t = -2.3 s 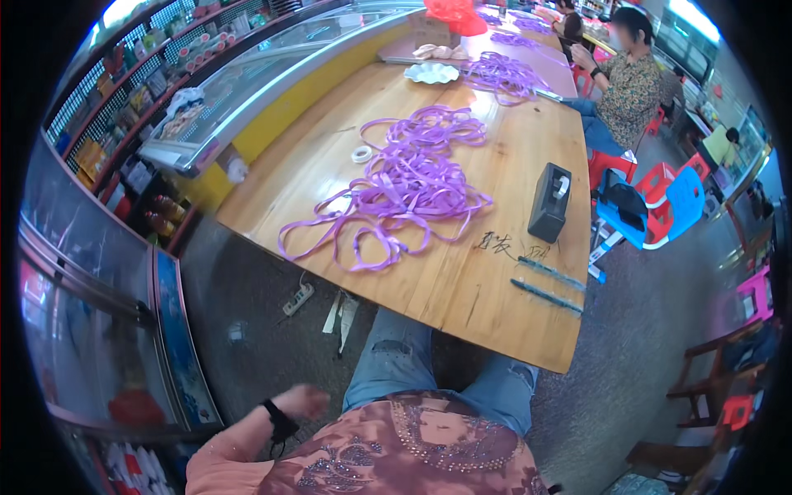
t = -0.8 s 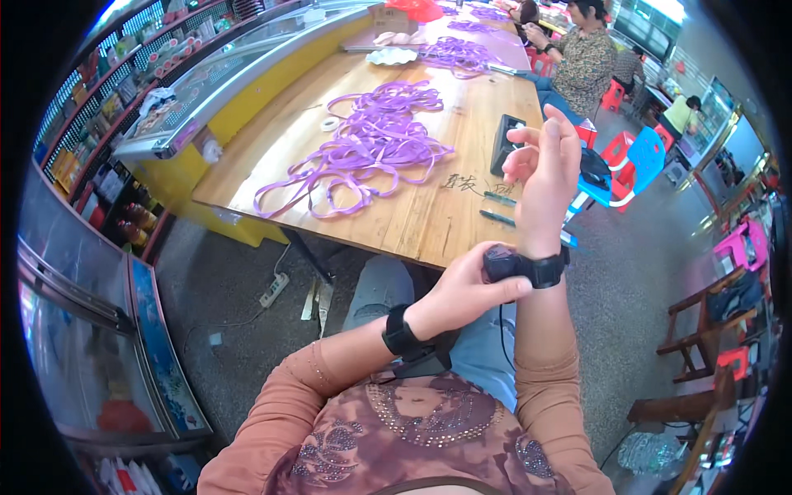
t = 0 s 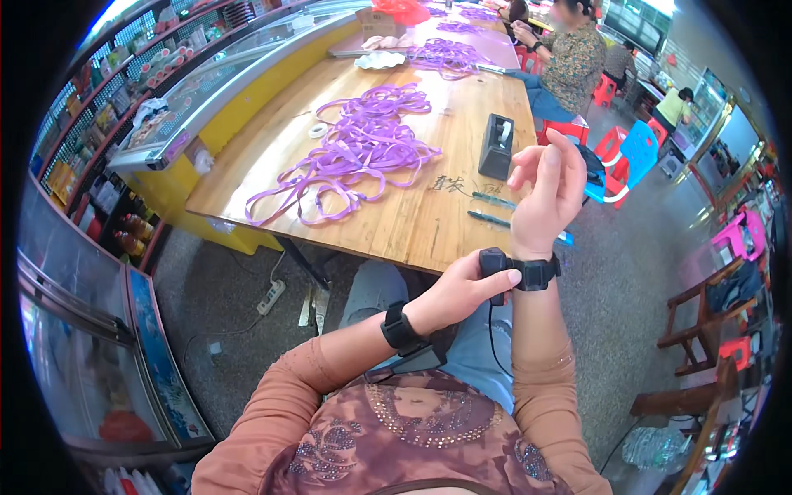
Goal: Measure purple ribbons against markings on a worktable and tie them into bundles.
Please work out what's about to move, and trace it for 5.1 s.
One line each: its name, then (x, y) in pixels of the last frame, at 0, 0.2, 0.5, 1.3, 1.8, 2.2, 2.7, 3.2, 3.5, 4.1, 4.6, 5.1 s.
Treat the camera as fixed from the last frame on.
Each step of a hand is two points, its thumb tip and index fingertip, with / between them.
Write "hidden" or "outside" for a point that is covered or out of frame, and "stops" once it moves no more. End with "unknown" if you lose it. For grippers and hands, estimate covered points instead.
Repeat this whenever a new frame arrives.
purple ribbon loop: hidden hidden hidden (485, 201) (535, 196) (583, 270) (588, 282) (599, 266) (603, 263) (602, 244) (596, 248) (595, 245)
left hand: (515, 277)/(516, 277) (512, 284)/(515, 263) (391, 206)/(385, 184) (481, 202)/(485, 193) (466, 158)/(456, 163) (580, 277)/(579, 269) (612, 270)/(610, 279) (636, 215)/(642, 227) (637, 218)/(642, 230) (608, 233)/(642, 174) (607, 238)/(633, 169) (620, 229)/(637, 176)
right hand: (555, 153)/(549, 135) (539, 155)/(533, 134) (467, 213)/(466, 204) (474, 188)/(479, 152) (601, 209)/(595, 196) (604, 244)/(601, 228) (613, 263)/(616, 248) (582, 282)/(569, 281) (576, 287)/(560, 285) (552, 288)/(536, 293) (546, 294)/(527, 298) (557, 286)/(543, 284)

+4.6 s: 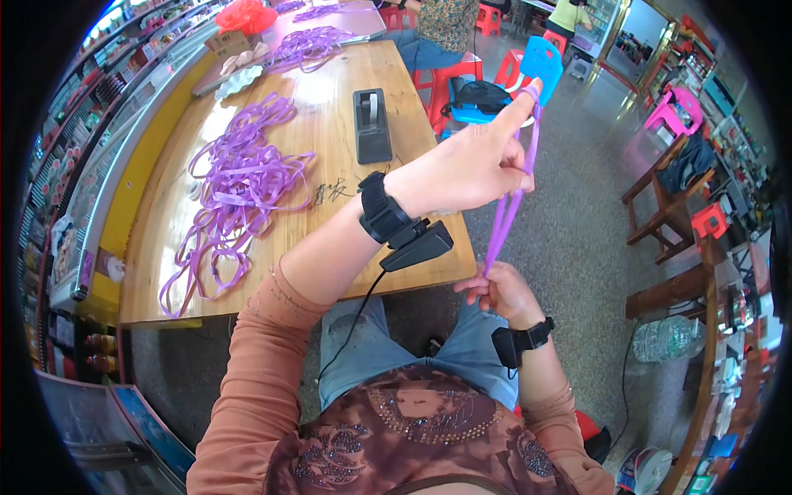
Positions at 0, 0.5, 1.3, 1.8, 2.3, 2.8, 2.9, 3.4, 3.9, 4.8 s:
purple ribbon loop: (516, 196) (514, 194) (504, 192) (506, 191) (498, 200) (521, 222) (520, 225) (518, 229) (524, 237) (518, 245)
left hand: (523, 185)/(530, 91) (533, 176)/(537, 99) (510, 157)/(514, 88) (508, 155)/(518, 88) (514, 154)/(528, 127) (538, 180)/(534, 197) (541, 185)/(536, 202) (525, 204)/(519, 215) (524, 215)/(513, 223) (520, 223)/(509, 228)
right hand: (480, 260)/(462, 270) (490, 247)/(474, 248) (473, 272)/(464, 283) (472, 277)/(462, 286) (465, 282)/(457, 286) (490, 263)/(484, 257) (491, 263)/(498, 233) (546, 201)/(542, 192) (551, 210)/(553, 196) (538, 224)/(534, 219)

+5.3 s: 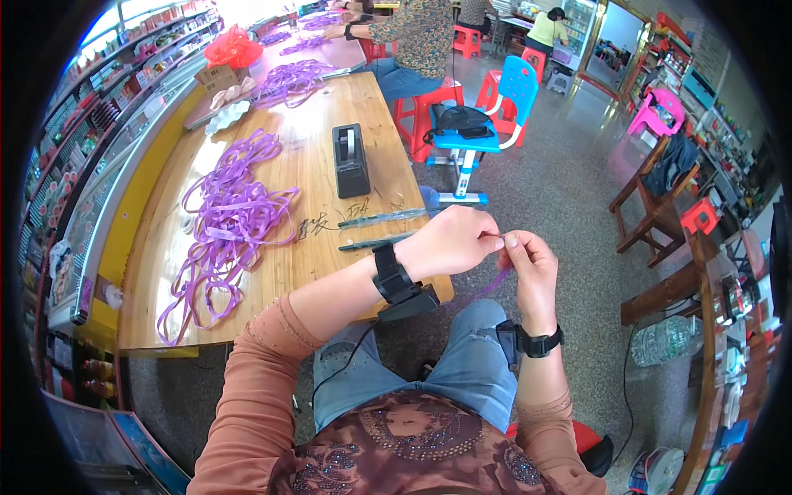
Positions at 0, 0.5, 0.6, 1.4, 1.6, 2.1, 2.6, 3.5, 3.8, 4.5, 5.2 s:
purple ribbon loop: (494, 282) (494, 282) (493, 282) (491, 286) (484, 279) (491, 288) (490, 265) (454, 231) (445, 222) (447, 240) (450, 255)
left hand: (498, 243)/(490, 245) (496, 240)/(492, 239) (497, 240)/(492, 240) (498, 237)/(491, 244) (497, 242)/(489, 250) (504, 248)/(496, 266) (488, 252)/(483, 251) (440, 205)/(447, 204) stops
right hand: (510, 239)/(504, 240) (514, 234)/(505, 237) (514, 234)/(505, 237) (507, 241)/(500, 243) (506, 244)/(500, 246) (510, 252)/(507, 247) (516, 220)/(506, 218) (459, 204)/(444, 199) (454, 210)/(442, 202) (443, 225)/(433, 219) (443, 314)/(435, 316)

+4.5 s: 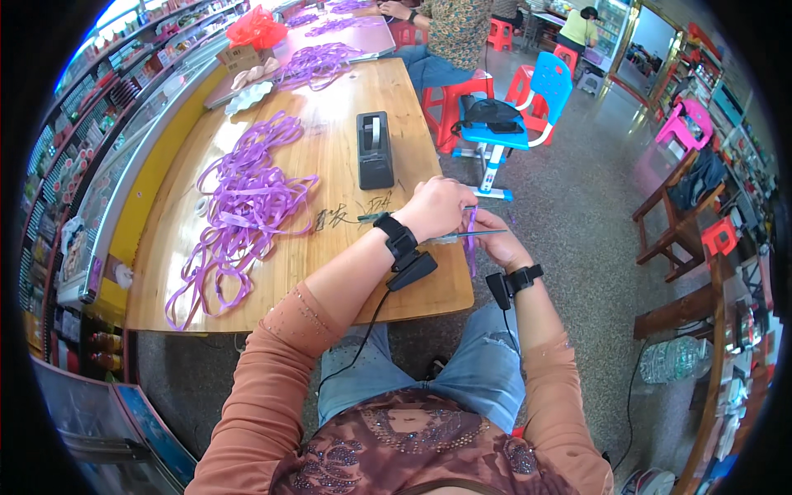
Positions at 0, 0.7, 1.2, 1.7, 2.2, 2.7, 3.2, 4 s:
purple ribbon loop: (470, 240) (472, 255) (469, 277) (478, 295) (479, 292) stops
left hand: (457, 206)/(471, 204) (460, 203)/(474, 203) (461, 203)/(471, 200) (470, 346)/(479, 337) (480, 343)/(480, 351) (473, 352)/(466, 354) (478, 351)/(470, 352) (478, 374)/(474, 368)
right hand: (467, 223)/(457, 216) (460, 314)/(451, 315) (453, 347)/(442, 345) (467, 368)/(451, 366) (469, 365)/(454, 366) (493, 330)/(484, 323) (472, 263)/(468, 257) (476, 236)/(471, 235)

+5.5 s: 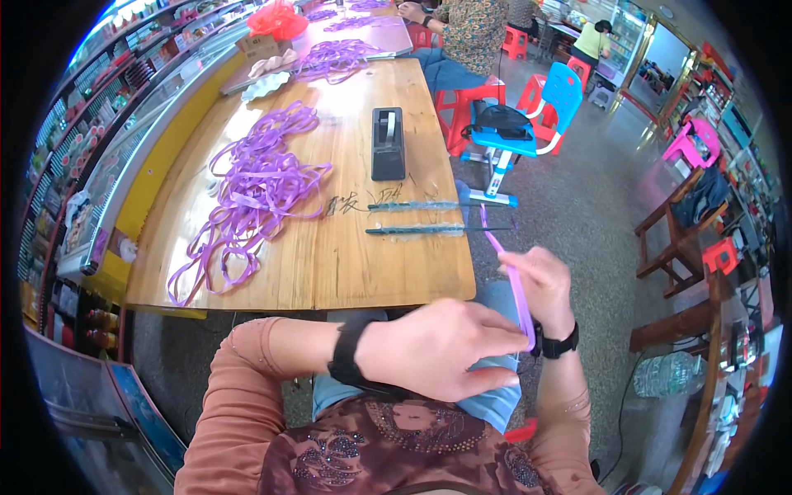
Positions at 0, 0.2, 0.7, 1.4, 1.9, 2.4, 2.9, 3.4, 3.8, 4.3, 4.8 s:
purple ribbon loop: (512, 278) (522, 231) (519, 239) (491, 202) (489, 202) (479, 225) (481, 224) (479, 228) (487, 252) (492, 253) (503, 225)
left hand: (507, 381)/(525, 344) (446, 487)/(492, 468) outside (499, 188)/(496, 185) (482, 202)/(487, 202) (477, 207)/(476, 211) (480, 206)/(477, 211) (479, 207)/(476, 210) (480, 206)/(476, 210) (480, 206)/(475, 210) (489, 212)/(488, 206)
right hand: (511, 270)/(503, 255) (515, 223)/(514, 208) (512, 230)/(510, 212) (481, 179)/(480, 173) (480, 187)/(476, 190) (476, 245)/(470, 259) (470, 245)/(472, 239) (464, 258)/(465, 257) (484, 306)/(488, 308) (496, 308)/(496, 303) (527, 244)/(518, 228)

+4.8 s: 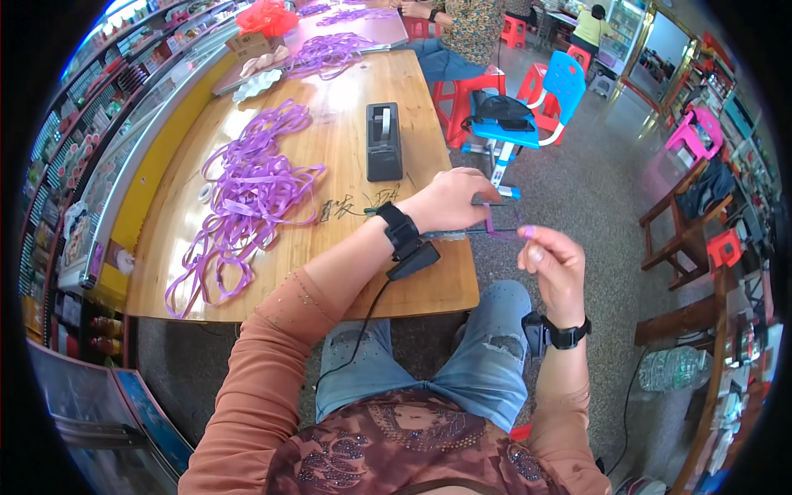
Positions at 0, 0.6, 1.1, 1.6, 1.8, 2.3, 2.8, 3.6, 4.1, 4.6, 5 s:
purple ribbon loop: (505, 226) (500, 201) (492, 195) (486, 208) (487, 209) (486, 207) (488, 212) (487, 218) stops
left hand: (489, 212)/(489, 205) (499, 217)/(491, 211) (497, 204)/(491, 204) (486, 196)/(482, 195) (484, 191)/(479, 192) (485, 185)/(478, 189) (482, 185)/(477, 188) (483, 194)/(477, 197) (482, 194)/(479, 195) (482, 196)/(480, 197) (486, 202)/(474, 208)
right hand: (531, 248)/(522, 231) (524, 183)/(509, 169) (525, 179)/(518, 174) (506, 229)/(507, 214) (493, 228)/(495, 207) (487, 215)/(489, 191) (484, 211)/(480, 199) (487, 214)/(481, 212) (484, 208)/(478, 200) (484, 219)/(479, 214) (486, 237)/(482, 240)

